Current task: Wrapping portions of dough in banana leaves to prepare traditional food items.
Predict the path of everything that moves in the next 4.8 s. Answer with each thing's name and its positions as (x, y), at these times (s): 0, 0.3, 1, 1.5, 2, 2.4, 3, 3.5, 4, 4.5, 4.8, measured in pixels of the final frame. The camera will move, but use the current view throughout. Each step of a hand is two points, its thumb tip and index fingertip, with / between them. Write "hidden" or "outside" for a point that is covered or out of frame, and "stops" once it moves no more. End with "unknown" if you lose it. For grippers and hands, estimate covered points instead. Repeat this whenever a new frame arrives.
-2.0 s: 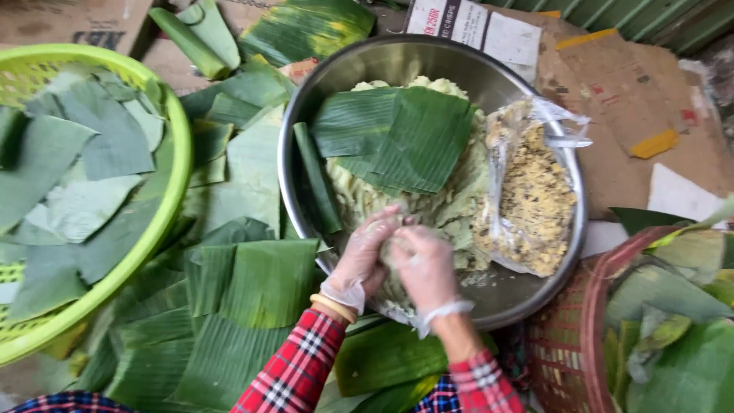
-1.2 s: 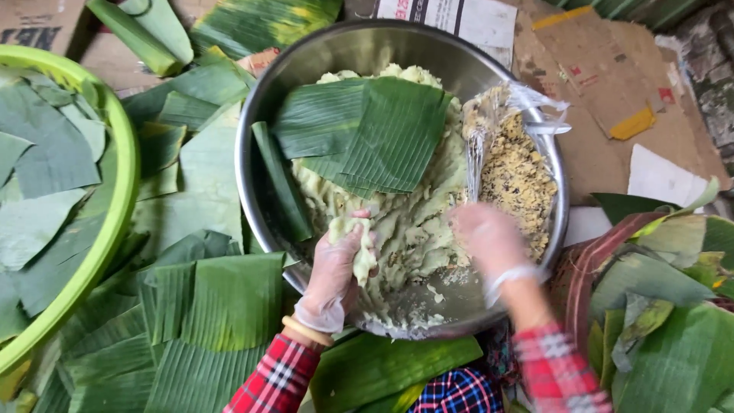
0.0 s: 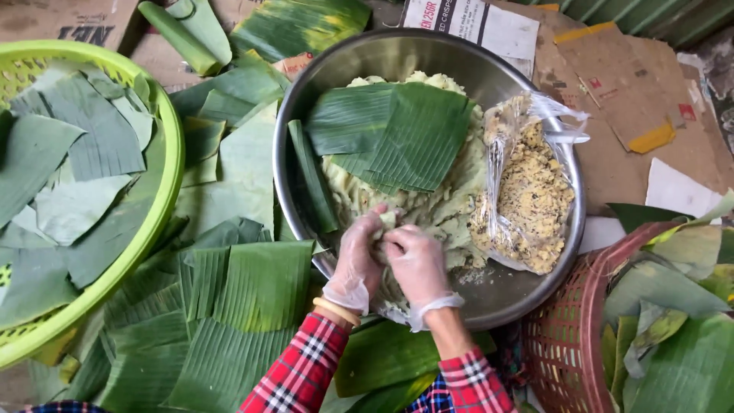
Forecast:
pale green dough portion: (385, 229) (382, 225) (377, 240) (382, 264) (392, 356) outside (324, 406) (300, 400) (292, 403) outside (273, 407)
bright green banana leaf wrapper: (264, 286) (264, 286) (264, 286) (264, 286) (234, 269) outside (326, 361) (317, 391) (306, 393) (306, 407) (290, 396)
small dough scrap: hidden hidden hidden hidden hidden hidden hidden hidden hidden (450, 265) (416, 243)
left hand: (373, 218)/(378, 204) (374, 226)/(384, 192) (371, 207)/(369, 201) (383, 244)/(383, 210) (266, 274)/(275, 259) (301, 386)/(307, 382) (278, 371)/(323, 349) (256, 363)/(305, 353) (253, 365)/(294, 353) (237, 385)/(298, 350) (239, 381)/(277, 357)
right hand: (387, 245)/(384, 238) (400, 232)/(415, 201) (384, 248)/(384, 229) (405, 288)/(412, 243) (396, 344)/(391, 307) (372, 410)/(376, 368) outside/(307, 379) outside outside (454, 349)/(482, 275) outside/(304, 401)

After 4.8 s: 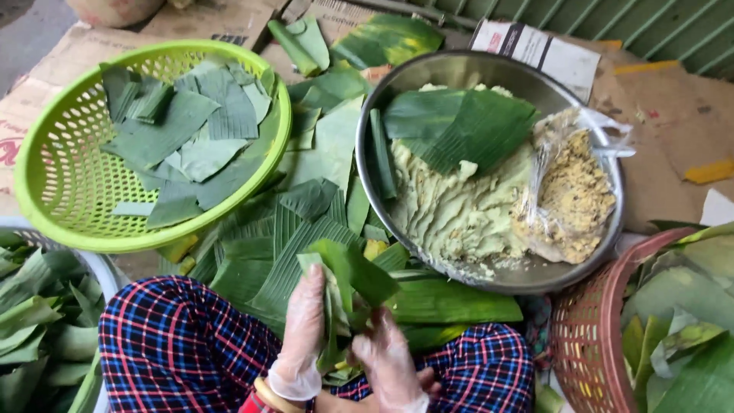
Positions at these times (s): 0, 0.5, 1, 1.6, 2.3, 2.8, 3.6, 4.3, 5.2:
pale green dough portion: (334, 301) (339, 314) (322, 311) hidden hidden hidden hidden hidden hidden
bright green banana leaf wrapper: (347, 296) (344, 306) (331, 311) (353, 316) (344, 332) (355, 334) (373, 323) (376, 324) (347, 322)
left hand: (317, 269)/(341, 269) (305, 268)/(334, 264) (279, 259)/(313, 246) (340, 285)/(349, 259) (326, 294)/(352, 279) (340, 293)/(368, 296) (360, 310)/(369, 289) (346, 310)/(359, 294) (344, 304)/(339, 289)
right hand: (353, 350)/(355, 310) (360, 346)/(354, 306) (354, 357)/(355, 312) (360, 362)/(371, 318) (370, 359)/(359, 316) (353, 382)/(367, 327) (386, 351)/(398, 324) (401, 354)/(408, 312) (398, 365)/(405, 366)

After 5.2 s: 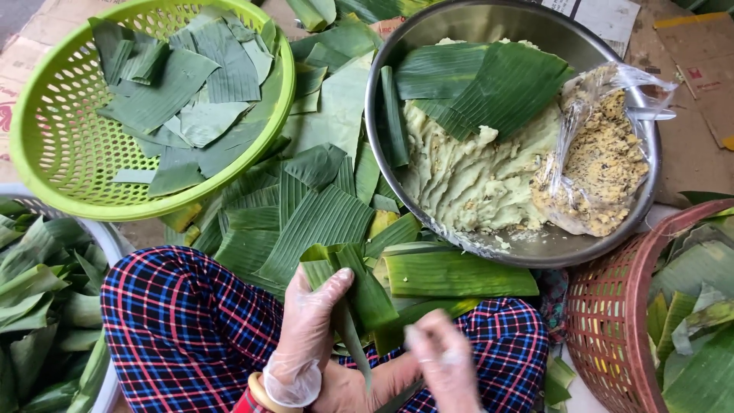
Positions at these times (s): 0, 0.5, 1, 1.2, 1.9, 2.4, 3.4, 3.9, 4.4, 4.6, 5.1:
bright green banana leaf wrapper: (353, 298) (373, 321) (354, 324) (357, 317) (430, 290) (476, 341) (216, 359) (101, 372) hidden hidden hidden
left hand: (350, 279)/(344, 264) (373, 290)/(378, 270) (365, 293)/(376, 308) (359, 268)/(366, 287) (401, 250)/(405, 239) (455, 295)/(465, 290) (185, 321)/(214, 339) (103, 397)/(75, 375) (186, 189)/(185, 168) (259, 185)/(263, 163) (367, 210)/(377, 196)
right hand: (407, 339)/(414, 340) (373, 331)/(366, 323) (344, 353)/(343, 305) (342, 337)/(354, 306) unknown

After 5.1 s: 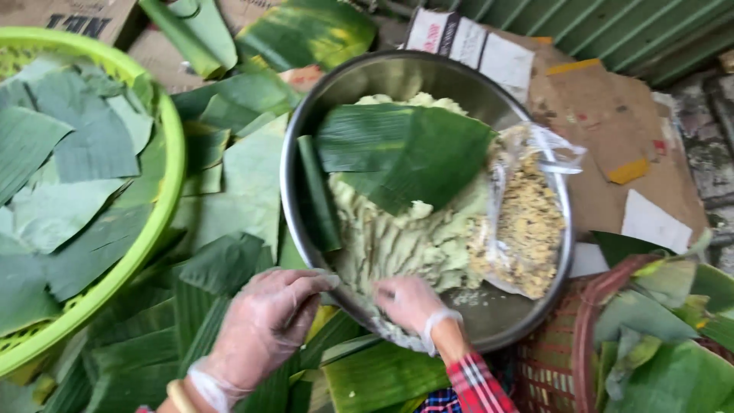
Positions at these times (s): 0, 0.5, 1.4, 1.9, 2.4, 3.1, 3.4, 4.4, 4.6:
dark green banana leaf wrapper: (442, 155) (456, 158) (315, 165) stops
left hand: (317, 306)/(329, 287) (422, 193)/(412, 165) (377, 251)/(388, 228) (386, 257)/(394, 229) (387, 258)/(393, 240) (394, 262)/(400, 249) (400, 260)/(403, 242) (364, 239)/(383, 227) (369, 244)/(383, 226)
right hand: (379, 294)/(375, 283) (451, 235)/(464, 209) (431, 291)/(428, 285) (474, 163)/(469, 121) (411, 265)/(426, 253) (408, 281)/(407, 268) (424, 323)/(421, 297) (397, 290)/(393, 287) (441, 324)/(426, 309)

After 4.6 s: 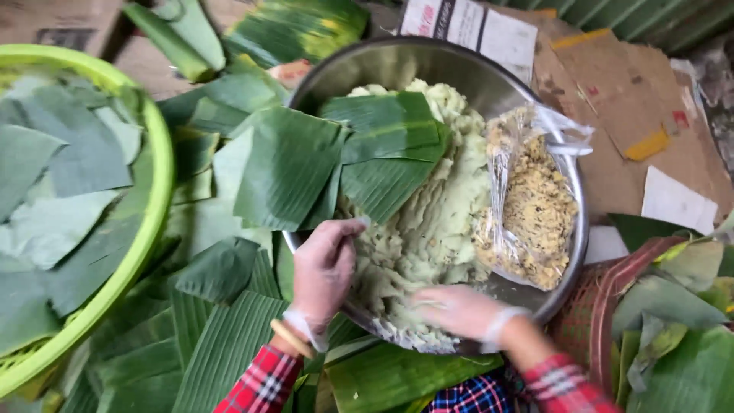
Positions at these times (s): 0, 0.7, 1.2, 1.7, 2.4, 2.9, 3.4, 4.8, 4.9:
pale green dough portion: hidden hidden hidden hidden (416, 314) (450, 292) (407, 253) stops
left hand: (349, 243)/(364, 225) (363, 238)/(384, 235) (367, 234)/(388, 230) (369, 244)/(387, 238) (371, 242)/(382, 230) (399, 227)/(415, 221) (402, 241)/(416, 224) (375, 223)/(404, 217) (379, 227)/(405, 212)
right hand: (430, 319)/(416, 303) (370, 305)/(380, 294) (411, 294)/(416, 298) (429, 302)/(430, 293) (410, 309)/(412, 319) (466, 248)/(444, 251) (412, 263)/(407, 233) (434, 248)/(444, 215) (421, 252)/(422, 221)

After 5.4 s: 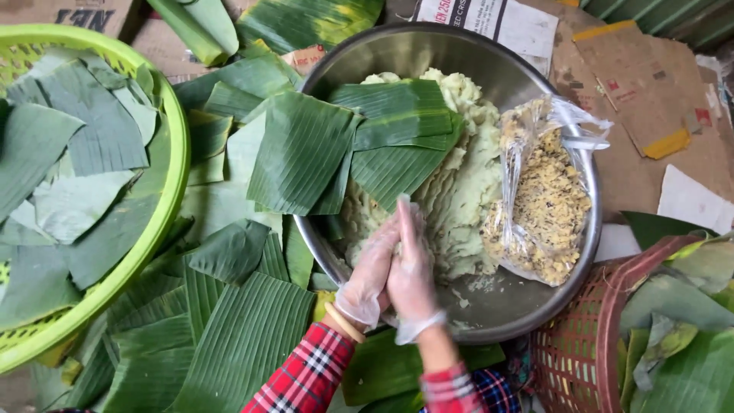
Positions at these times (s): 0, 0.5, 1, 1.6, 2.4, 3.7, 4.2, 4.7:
pale green dough portion: (393, 252) (382, 240) (398, 275) (428, 305) (317, 397) hidden hidden hidden
dark green banana leaf wrapper: (298, 153) (298, 153) (298, 153) (309, 136) (334, 373) outside outside hidden
left hand: (380, 226)/(398, 211) (375, 217)/(381, 204) (396, 257)/(413, 221) (282, 166)/(287, 164) (272, 404)/(306, 345) outside/(317, 396) (164, 383)/outside outside
right hand: (393, 256)/(401, 200) (386, 305)/(383, 265) (415, 308)/(419, 276) (433, 292)/(428, 271) (309, 394)/(316, 356) outside outside (382, 278)/(388, 285)

